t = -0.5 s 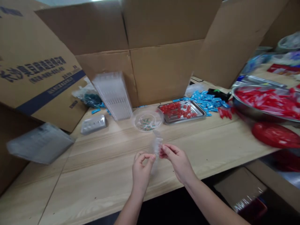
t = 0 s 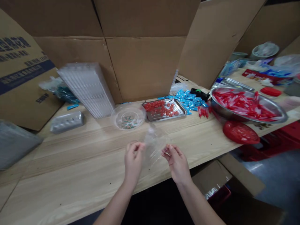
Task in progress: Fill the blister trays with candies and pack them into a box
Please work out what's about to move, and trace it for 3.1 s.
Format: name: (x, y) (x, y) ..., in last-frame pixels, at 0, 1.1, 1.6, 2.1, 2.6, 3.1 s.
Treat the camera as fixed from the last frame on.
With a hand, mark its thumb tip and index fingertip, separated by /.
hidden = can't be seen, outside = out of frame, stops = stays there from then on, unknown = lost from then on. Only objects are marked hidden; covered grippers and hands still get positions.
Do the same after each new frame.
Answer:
clear blister tray: (154, 149) hidden hidden hidden (179, 129) (179, 129)
clear blister tray: hidden hidden hidden (41, 143) (103, 159) (119, 158)
left hand: (140, 144)/(142, 146) (142, 147)/(140, 140) outside (13, 141)/(23, 142) (87, 159)/(93, 159) (109, 176)/(110, 175)
right hand: (172, 146)/(170, 147) (176, 148)/(174, 138) unknown

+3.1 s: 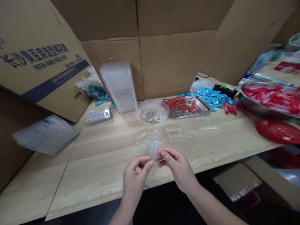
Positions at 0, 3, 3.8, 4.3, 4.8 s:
clear blister tray: (154, 147) (143, 138) (149, 139) (151, 137) (151, 137)
clear blister tray: hidden (101, 120) (152, 161) stops
left hand: (151, 161)/(150, 161) (81, 137)/(88, 137) (159, 151)/(151, 137) (147, 148)/(146, 138) (127, 145)/(126, 141)
right hand: (163, 153)/(159, 154) (159, 169)/(155, 165) (227, 169)/(223, 159) (226, 146)/(224, 137) (206, 111)/(202, 109)

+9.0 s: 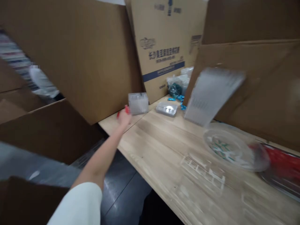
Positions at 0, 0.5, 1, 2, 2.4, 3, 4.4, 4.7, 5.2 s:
red pen-shaped candy: hidden hidden (254, 193) hidden hidden outside outside stops
red pen-shaped candy: hidden hidden (199, 164) outside outside (236, 223) outside (232, 210) (232, 178)
red pen-shaped candy: hidden hidden hidden hidden hidden outside outside outside (270, 197)

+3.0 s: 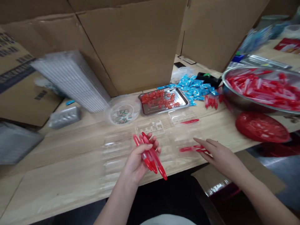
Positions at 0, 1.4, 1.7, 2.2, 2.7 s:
red pen-shaped candy: (155, 156) (142, 160) (148, 160) (157, 160) (157, 160)
red pen-shaped candy: (148, 154) (141, 153) (147, 136) (150, 133) (150, 133)
red pen-shaped candy: (142, 152) (139, 160) (139, 146) (134, 127) (129, 177)
red pen-shaped candy: (144, 156) (132, 163) (133, 149) (131, 129) (116, 196)
left hand: (153, 145)/(150, 135) (138, 146)/(139, 140) (142, 143)/(143, 142) (141, 131)/(143, 123) (121, 195)/(123, 157)
right hand: (198, 150)/(192, 141) (144, 165)/(148, 168) (142, 147)/(145, 150) (171, 146)/(168, 150) (117, 175)/(120, 177)

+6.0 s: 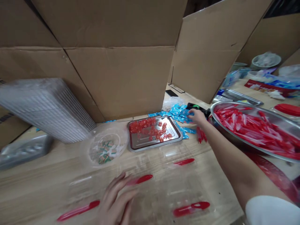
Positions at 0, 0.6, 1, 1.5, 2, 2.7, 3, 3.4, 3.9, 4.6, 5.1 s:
blue candy packet: hidden hidden hidden hidden hidden hidden (191, 127) (169, 151) stops
blue candy packet: hidden hidden (172, 145) (154, 157) (150, 164) (140, 180) (128, 179) (147, 193) (189, 187) (174, 184) (174, 184)
blue candy packet: hidden (169, 150) (165, 149) (145, 164) (141, 171) (130, 191) (119, 193) (135, 196) (139, 199) (138, 221) (124, 213)
blue candy packet: hidden (160, 139) (156, 140) (133, 153) (126, 164) (110, 187) (95, 194) (114, 196) (115, 208) outside outside
blue candy packet: hidden hidden hidden hidden hidden hidden hidden hidden outside outside (123, 220)
right hand: (185, 114)/(186, 113) (177, 140)/(175, 125) (184, 134)/(186, 131) (187, 130)/(188, 126) (186, 128)/(188, 125) (183, 131)/(186, 130) (187, 128)/(188, 127) (171, 150)/(167, 149) (197, 191)/(199, 195) outside (114, 221)/(114, 209)

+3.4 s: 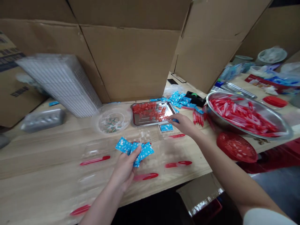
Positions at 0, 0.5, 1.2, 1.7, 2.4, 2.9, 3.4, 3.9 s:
blue candy packet: (146, 150) (179, 148) (167, 149) stops
blue candy packet: (137, 153) (140, 155) (139, 167) (129, 161) (131, 159) stops
blue candy packet: (124, 146) (125, 151) (115, 162) (114, 185) (92, 145) (90, 148) (85, 148) (85, 148)
blue candy packet: hidden (138, 168) (121, 183) (131, 157) (129, 135) stops
blue candy packet: hidden hidden hidden hidden (138, 134) (103, 158) (84, 183) (79, 185)
left hand: (143, 145)/(141, 144) (145, 155)/(143, 154) (127, 170)/(128, 167) (124, 170)/(126, 174) (94, 143)/(98, 142) (88, 144)/(91, 144) (78, 182)/(78, 176) (72, 178)/(80, 174)
right hand: (168, 123)/(165, 123) (183, 149)/(185, 153) (140, 165)/(143, 167) (125, 157)/(123, 153) (138, 131)/(136, 129) (104, 153)/(103, 142) (98, 173)/(92, 163) (127, 144)/(125, 144)

